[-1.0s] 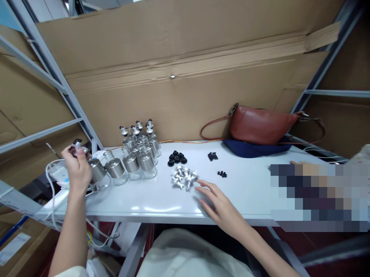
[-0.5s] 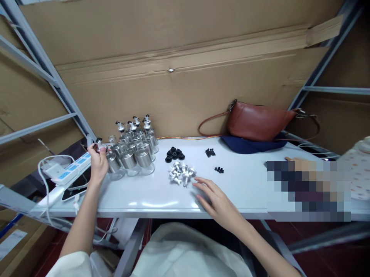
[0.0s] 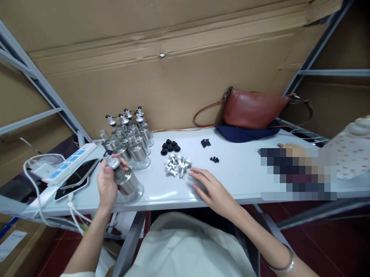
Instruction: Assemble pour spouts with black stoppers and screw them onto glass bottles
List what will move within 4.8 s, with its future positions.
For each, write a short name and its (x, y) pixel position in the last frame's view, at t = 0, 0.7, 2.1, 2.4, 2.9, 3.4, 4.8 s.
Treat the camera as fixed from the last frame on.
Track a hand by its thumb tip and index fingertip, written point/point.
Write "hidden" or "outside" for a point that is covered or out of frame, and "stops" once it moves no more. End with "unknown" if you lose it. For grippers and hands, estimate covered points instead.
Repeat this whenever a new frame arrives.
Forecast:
glass bottle with steel sleeve: (128, 185) (189, 182) (192, 188) (192, 188) (194, 187) (164, 190) (106, 159)
silver pour spout: (114, 162) (188, 159) (192, 160) (192, 157) (192, 154) (209, 153) (199, 168)
black spout lever: hidden (189, 149) (195, 151) (194, 148) (193, 143) (210, 142) (203, 163)
black ribbed stopper: hidden hidden hidden hidden (191, 161) (209, 162) (198, 175)
left hand: (109, 166)/(118, 159) (183, 165)/(191, 161) (190, 168)/(198, 160) (189, 166)/(197, 156) (190, 166)/(199, 159) (153, 184)/(168, 177) (201, 178)/(195, 168)
right hand: (195, 185)/(187, 176) (209, 181)/(203, 167) (193, 167)/(186, 159) (192, 161)/(189, 164) (194, 154)/(193, 161) (216, 148)/(201, 154) (201, 171)/(202, 174)

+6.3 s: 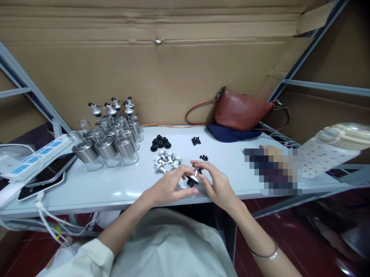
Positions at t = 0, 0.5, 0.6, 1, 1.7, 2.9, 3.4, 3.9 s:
silver pour spout: (194, 177) (198, 185) (198, 189) (191, 176) stops
black spout lever: (198, 169) (201, 178) (204, 180) (210, 160) (205, 146) (201, 142) stops
black ribbed stopper: (191, 182) (195, 190) (194, 192) (190, 182) stops
left hand: (197, 191)/(197, 177) (200, 200)/(197, 189) (200, 197)/(197, 196) (197, 190)/(195, 180) stops
right hand: (199, 174)/(193, 167) (201, 177)/(196, 178) (207, 174)/(200, 178) (214, 156)/(212, 156) (212, 148)/(210, 151) (206, 143)/(200, 143) (200, 145)/(192, 143) (203, 145)/(194, 145)

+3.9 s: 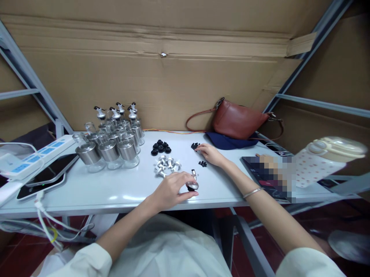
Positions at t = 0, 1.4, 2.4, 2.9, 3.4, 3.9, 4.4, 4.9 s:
silver pour spout: (194, 182) (198, 191) (196, 186) (197, 186) (194, 185) (191, 187) (195, 182) (192, 190)
small black spout cap: (193, 171) (204, 184) (213, 165) (210, 168) (207, 166) stops
black ribbed stopper: (191, 188) (195, 196) (192, 190) (192, 191) (189, 189) (185, 189) (189, 181) (186, 189)
left hand: (198, 194)/(196, 185) (196, 198)/(195, 193) (196, 194)/(197, 195) (196, 195)/(198, 195) (193, 194)/(195, 193) (186, 195)/(192, 184) (190, 184)/(192, 181) (189, 189)/(186, 184)
right hand: (202, 152)/(194, 151) (206, 183)/(200, 189) (216, 165)/(214, 164) (212, 168)/(209, 167) (216, 171)/(206, 171) (197, 187)/(194, 184) (196, 181)/(196, 192) (192, 187)/(193, 198)

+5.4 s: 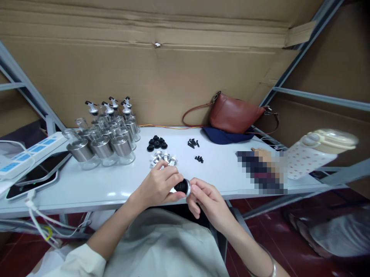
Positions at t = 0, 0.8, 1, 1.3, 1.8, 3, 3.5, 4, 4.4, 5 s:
silver pour spout: (188, 188) (222, 169) (192, 170) (185, 175) (175, 179) (169, 172) hidden hidden hidden hidden
black ribbed stopper: (182, 187) (179, 131) (172, 137) (169, 142) stops
glass bottle with steel sleeve: (132, 128) (132, 128) (132, 128) (132, 128) (132, 128) (132, 128) (132, 128) (132, 128) (130, 127) (97, 67)
silver pour spout with black lever: (126, 109) (126, 109) (126, 109) (126, 109) (126, 109) (126, 109) (126, 109) (126, 109) (124, 107) (65, 12)
left hand: (184, 192)/(179, 185) (177, 130)/(174, 135) (172, 137)/(174, 138) (167, 142)/(171, 142) (167, 155)/(173, 148) (168, 160)/(170, 153) (155, 141)/(158, 133) unknown
right hand: (188, 184)/(188, 197) (225, 176)/(219, 168) (200, 171)/(192, 166) (190, 177)/(184, 174) (180, 183)/(180, 185) (173, 179)/(171, 178) (177, 177)/(173, 177) (180, 174)/(176, 177) (181, 174)/(176, 175) (185, 180)/(180, 177)

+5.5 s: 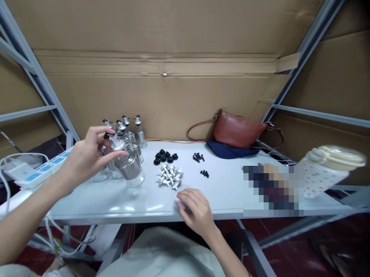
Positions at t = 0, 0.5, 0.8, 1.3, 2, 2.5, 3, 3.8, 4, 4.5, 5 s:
silver pour spout with black lever: (116, 142) (126, 147) (130, 144) (121, 147) stops
steel-sleeved glass bottle with spout: (126, 139) (126, 139) (126, 139) (117, 139) (75, 160) (107, 169) stops
steel-sleeved glass bottle with spout: (112, 140) (112, 140) (112, 140) (112, 140) (112, 140) (112, 140) (112, 140) (53, 149) (78, 170) (95, 160) (97, 162)
left hand: (125, 150)/(113, 131) (131, 153)/(126, 141) (135, 151)/(131, 138) (123, 126)/(120, 125) (63, 106)/(54, 109) (103, 143)/(100, 141) (106, 126)/(103, 121) (32, 109)/(44, 120) (67, 137)/(77, 144) (90, 137)/(95, 137) (101, 160)/(91, 141)
right hand: (181, 203)/(174, 198) (164, 221)/(155, 208) (146, 209)/(140, 179) (137, 171)/(126, 152) (134, 177)/(123, 164) (133, 184)/(123, 165) (134, 184)/(124, 165) (135, 183)/(123, 165) (135, 183)/(122, 166) (136, 181)/(124, 165) (136, 178)/(126, 162)

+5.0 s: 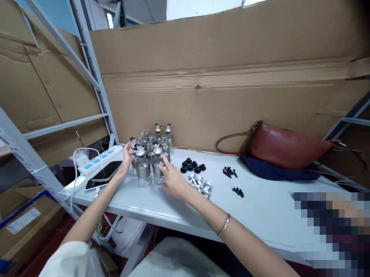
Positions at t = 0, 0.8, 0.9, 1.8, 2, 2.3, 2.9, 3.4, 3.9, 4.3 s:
glass bottle with steel sleeve: (158, 168) (160, 163) (160, 162) (196, 198) (211, 203) (218, 203) (221, 204) (221, 207) (223, 214) (219, 206)
silver pour spout with black lever: (157, 149) (159, 145) (160, 145) (195, 177) (214, 181) (223, 180) (224, 180) (225, 181) (233, 187) (234, 192)
steel-sleeved glass bottle with spout: (143, 169) (147, 162) (147, 161) (152, 161) stops
left hand: (138, 160)/(130, 143) (150, 167)/(130, 147) (150, 167)/(130, 147) (186, 185)/(187, 177) (208, 190)/(209, 178) (221, 188)/(223, 180) (221, 186)/(226, 183) (222, 188)/(228, 182) (225, 194)/(230, 194) (224, 202)/(226, 191)
right hand: (164, 181)/(157, 165) (164, 176)/(159, 161) (164, 176)/(159, 161) (189, 219)/(191, 203) (205, 214)/(208, 204) (217, 209)/(220, 195) (222, 183)/(212, 176) (223, 185)/(214, 179) (230, 193)/(221, 183) (241, 190)/(223, 190)

